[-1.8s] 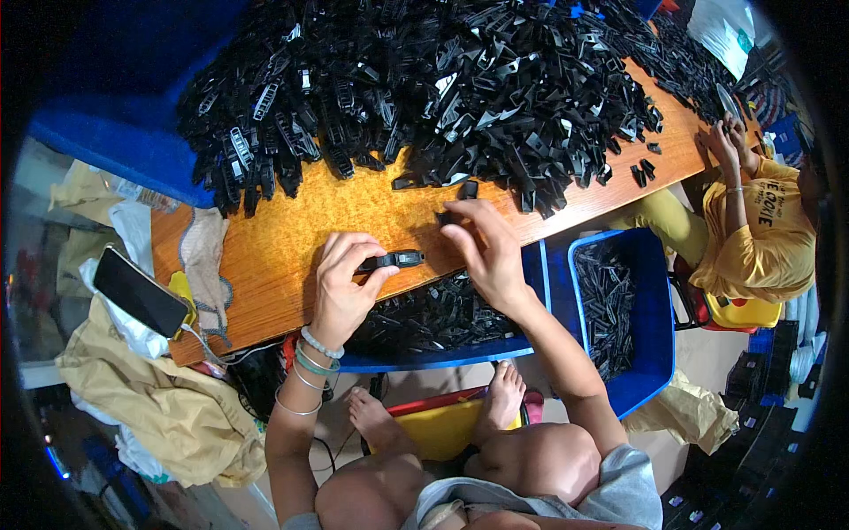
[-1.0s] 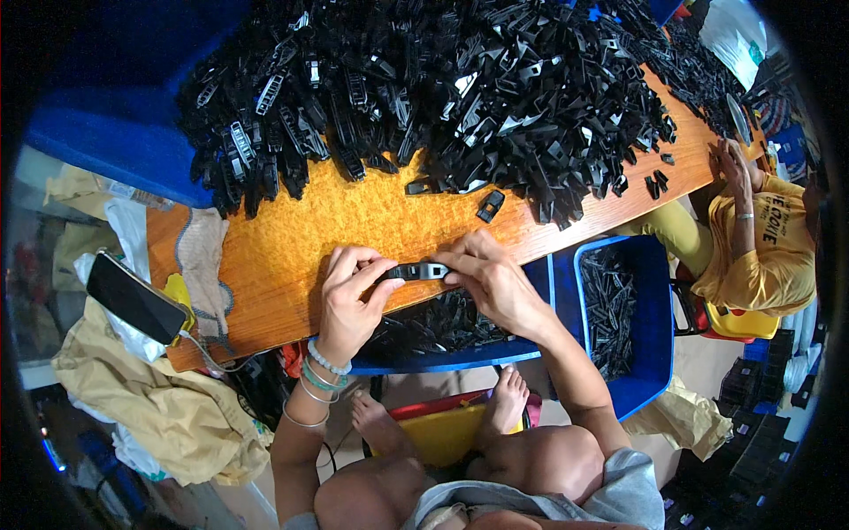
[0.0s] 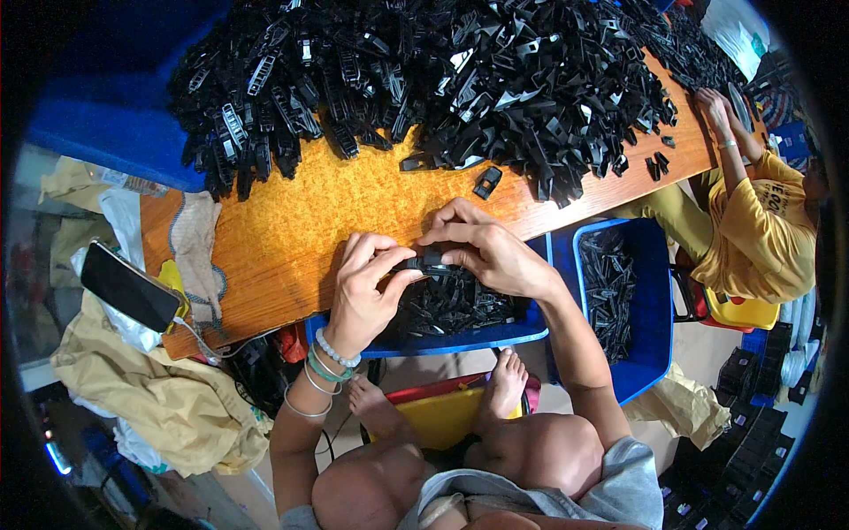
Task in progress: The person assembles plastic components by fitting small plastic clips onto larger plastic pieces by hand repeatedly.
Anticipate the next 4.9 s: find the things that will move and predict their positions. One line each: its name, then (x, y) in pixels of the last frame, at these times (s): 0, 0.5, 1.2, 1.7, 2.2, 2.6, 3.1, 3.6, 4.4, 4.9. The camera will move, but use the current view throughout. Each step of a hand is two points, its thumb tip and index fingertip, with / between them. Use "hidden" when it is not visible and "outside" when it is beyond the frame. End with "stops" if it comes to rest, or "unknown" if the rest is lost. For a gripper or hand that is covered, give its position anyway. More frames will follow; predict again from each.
long black plastic piece: (415, 264) (416, 254) (416, 258) (435, 289) (437, 287) (431, 284) (438, 295) (442, 305) (433, 321) (432, 315)
small black plastic clip: (436, 260) (447, 242) (432, 255) (450, 289) (452, 284) (445, 281) (453, 297) (461, 305) (454, 323) (447, 317)
left hand: (416, 270)/(408, 253) (405, 263)/(402, 247) (403, 265)/(404, 248) (417, 300)/(417, 286) (419, 307)/(422, 293) (410, 298)/(412, 287) (416, 313)/(410, 306) (415, 320)/(409, 316) (409, 329)/(402, 325) (405, 333)/(414, 313)
right hand: (446, 256)/(423, 235) (449, 257)/(445, 228) (425, 279)/(427, 237) (433, 314)/(428, 274) (437, 319)/(419, 279) (440, 295)/(422, 268) (425, 328)/(425, 281) (433, 343)/(427, 298) (428, 356)/(432, 314) (423, 342)/(426, 292)

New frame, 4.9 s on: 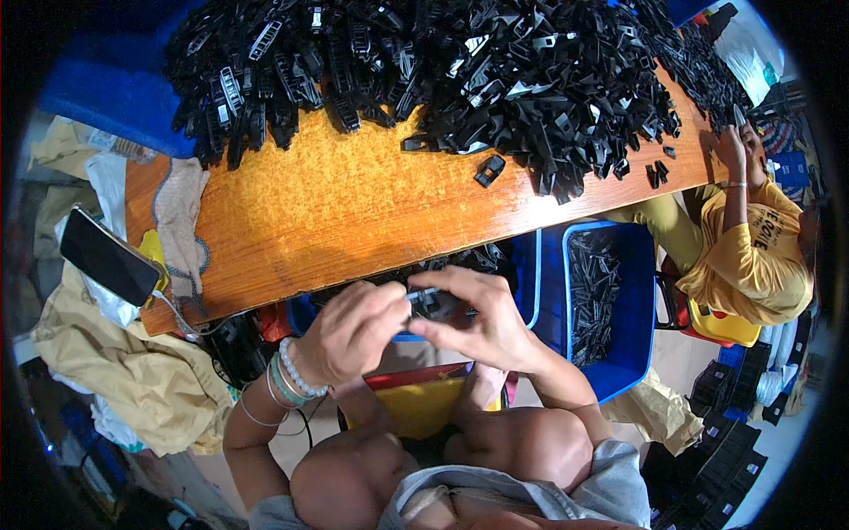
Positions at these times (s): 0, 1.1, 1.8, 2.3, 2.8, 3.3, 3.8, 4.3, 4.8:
long black plastic piece: (422, 302) (393, 315) (396, 236) (421, 267) hidden hidden hidden hidden hidden
small black plastic clip: (438, 305) (415, 308) (427, 236) (429, 265) hidden hidden hidden hidden hidden
long black plastic piece: hidden hidden hidden hidden (379, 191) (362, 210) (370, 220) stops
small black plastic clip: (415, 143) (415, 143) (415, 143) (415, 143) (424, 169) (432, 194) (395, 213) (412, 213) (387, 220)
left hand: (392, 319)/(404, 299) (383, 330)/(377, 305) (381, 246)/(378, 226) (396, 252)/(391, 220) (376, 197)/(375, 182) (345, 221)/(337, 202) (360, 232)/(356, 214) (360, 229)/(359, 214) (368, 236)/(368, 216)
right hand: (411, 330)/(417, 278) (439, 323)/(428, 275) (429, 252)/(429, 221) (434, 275)/(428, 249) (414, 156)/(409, 127) (438, 208)/(444, 186) (412, 224)/(405, 200) (433, 217)/(427, 195) (404, 233)/(396, 212)

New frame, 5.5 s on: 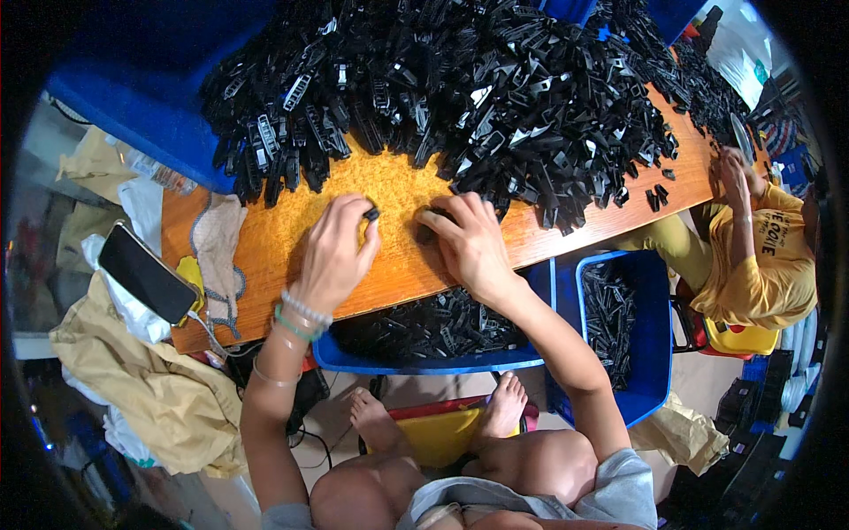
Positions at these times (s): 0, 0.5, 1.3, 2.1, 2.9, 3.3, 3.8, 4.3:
long black plastic piece: (369, 213) (398, 269) (396, 278) hidden hidden hidden hidden hidden
small black plastic clip: (435, 216) (445, 239) (425, 278) hidden hidden hidden hidden hidden
bunch of long black plastic pieces: hidden hidden (260, 100) (253, 77) (283, 57) (298, 69) (327, 110) (321, 132)
left hand: (368, 223)/(369, 201) (383, 278)/(375, 264) (390, 285)/(385, 270) (272, 66)/(251, 55) (303, 37)/(278, 42) (331, 48)/(312, 43) (365, 73)/(346, 66) (356, 92)/(336, 65)
right hand: (435, 237)/(424, 208) (439, 250)/(446, 223) (436, 292)/(433, 269) (418, 240)/(410, 202) (426, 248)/(414, 218) (422, 248)/(405, 219) (407, 256)/(374, 225) (392, 249)/(373, 222)

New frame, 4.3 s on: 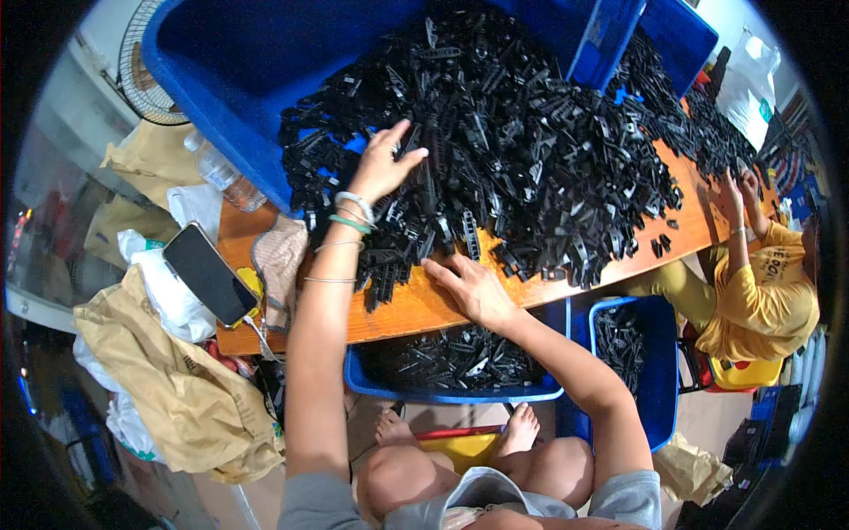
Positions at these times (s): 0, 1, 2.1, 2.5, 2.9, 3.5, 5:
long black plastic piece: hidden hidden hidden (485, 285) (478, 316) (471, 318) hidden
small black plastic clip: hidden hidden hidden (502, 263) (508, 292) (484, 321) hidden
long black plastic piece: hidden (480, 240) (480, 240) (480, 240) (480, 240) (480, 240) (484, 288)
small black plastic clip: hidden hidden hidden hidden (516, 273) (516, 273) (500, 299)
left hand: (419, 148)/(401, 120) (444, 265)/(451, 247) (465, 307)/(468, 288) (477, 292)/(478, 276) (472, 334)/(478, 318) (466, 323)/(467, 303) (462, 293)/(467, 275)
right hand: (439, 285)/(427, 260) (502, 301)/(505, 279) (494, 338)/(491, 320) (506, 274)/(512, 257) (511, 308)/(517, 290) (492, 334)/(493, 316) (501, 312)/(507, 295)

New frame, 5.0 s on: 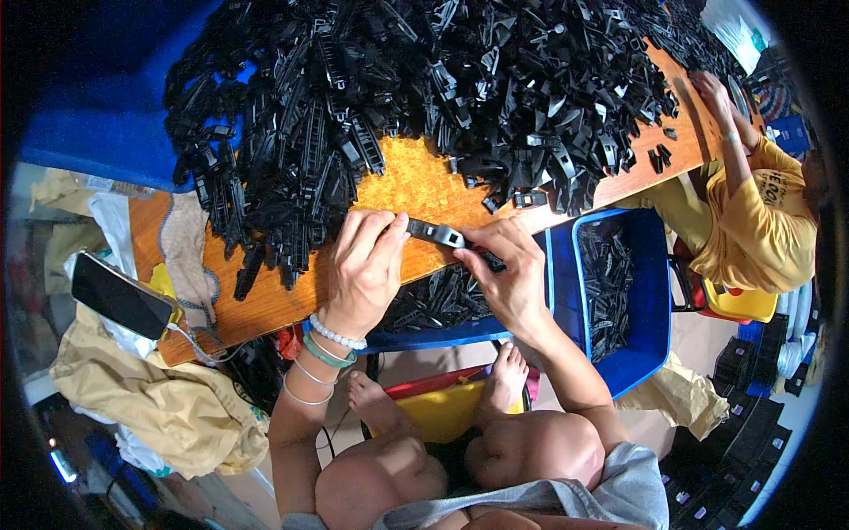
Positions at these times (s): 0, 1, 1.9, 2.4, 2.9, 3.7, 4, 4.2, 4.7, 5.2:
long black plastic piece: (367, 146) (395, 203) (430, 250) (429, 250) (422, 253) hidden hidden hidden hidden hidden
small black plastic clip: hidden hidden (496, 192) (465, 235) (438, 253) hidden hidden hidden hidden hidden
small black plastic clip: hidden (463, 210) (466, 215) (466, 215) (466, 215) (492, 210) (506, 205) (509, 207) (516, 192) (516, 195)
long black plastic piece: hidden hidden hidden hidden hidden (431, 204) (453, 228) (451, 248) (323, 356) hidden
left hand: (401, 237)/(403, 214) (381, 224)/(391, 193) (412, 256)/(409, 238) (409, 258)/(406, 239) (418, 262)/(417, 244) (421, 222)/(429, 202) (441, 240)/(453, 216) (441, 260)/(454, 233) (340, 367)/(322, 329) (336, 394)/(324, 384)
right hand: (458, 254)/(464, 231) (483, 219)/(475, 199) (495, 205)/(498, 189) (462, 252)/(455, 220) (450, 267)/(447, 242) (489, 224)/(492, 198) (518, 202)/(503, 180) (529, 199)/(501, 184) (512, 203)/(502, 175) (507, 208)/(505, 174)

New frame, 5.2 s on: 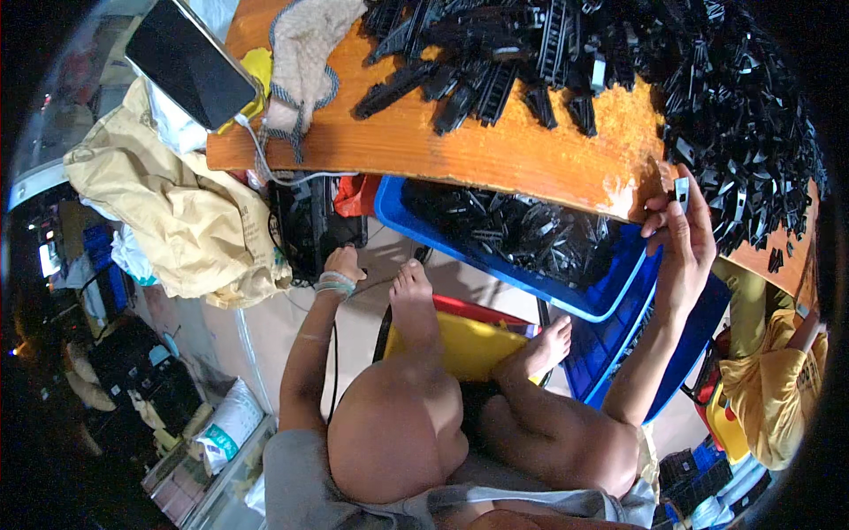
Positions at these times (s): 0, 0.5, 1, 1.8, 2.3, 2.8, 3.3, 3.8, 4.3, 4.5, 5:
small black plastic clip: (682, 193) (633, 183) (615, 184) hidden hidden hidden hidden hidden hidden hidden hidden
long black plastic piece: hidden hidden hidden (573, 123) (594, 159) (586, 176) (580, 176) hidden hidden hidden hidden
small black plastic clip: hidden hidden hidden hidden hidden (653, 163) (608, 200) hidden hidden hidden hidden
long black plastic piece: hidden hidden hidden hidden (589, 96) (589, 96) (589, 96) (598, 103) (589, 175) stops
small black plastic clip: hidden hidden hidden hidden hidden hidden (632, 158) (631, 156) (610, 180) (617, 200) (608, 198)
left hand: (358, 274)/(351, 258) (551, 183)/(561, 176) (547, 173)/(562, 150) (555, 120)/(585, 100) (579, 157)/(594, 127) (559, 169)/(574, 149) (558, 172)/(569, 149) (604, 156)/(607, 97) (561, 171)/(580, 154) (556, 173)/(572, 156) (559, 175)/(575, 158)
right hand: (672, 199)/(679, 167) (623, 195)/(639, 170) (610, 200)/(626, 171) (662, 158)/(672, 140) (632, 162)/(658, 160) (643, 165)/(662, 154) (608, 219)/(621, 196) (619, 175)/(646, 148) (610, 197)/(624, 172) (616, 221)/(626, 194) (605, 220)/(617, 188)

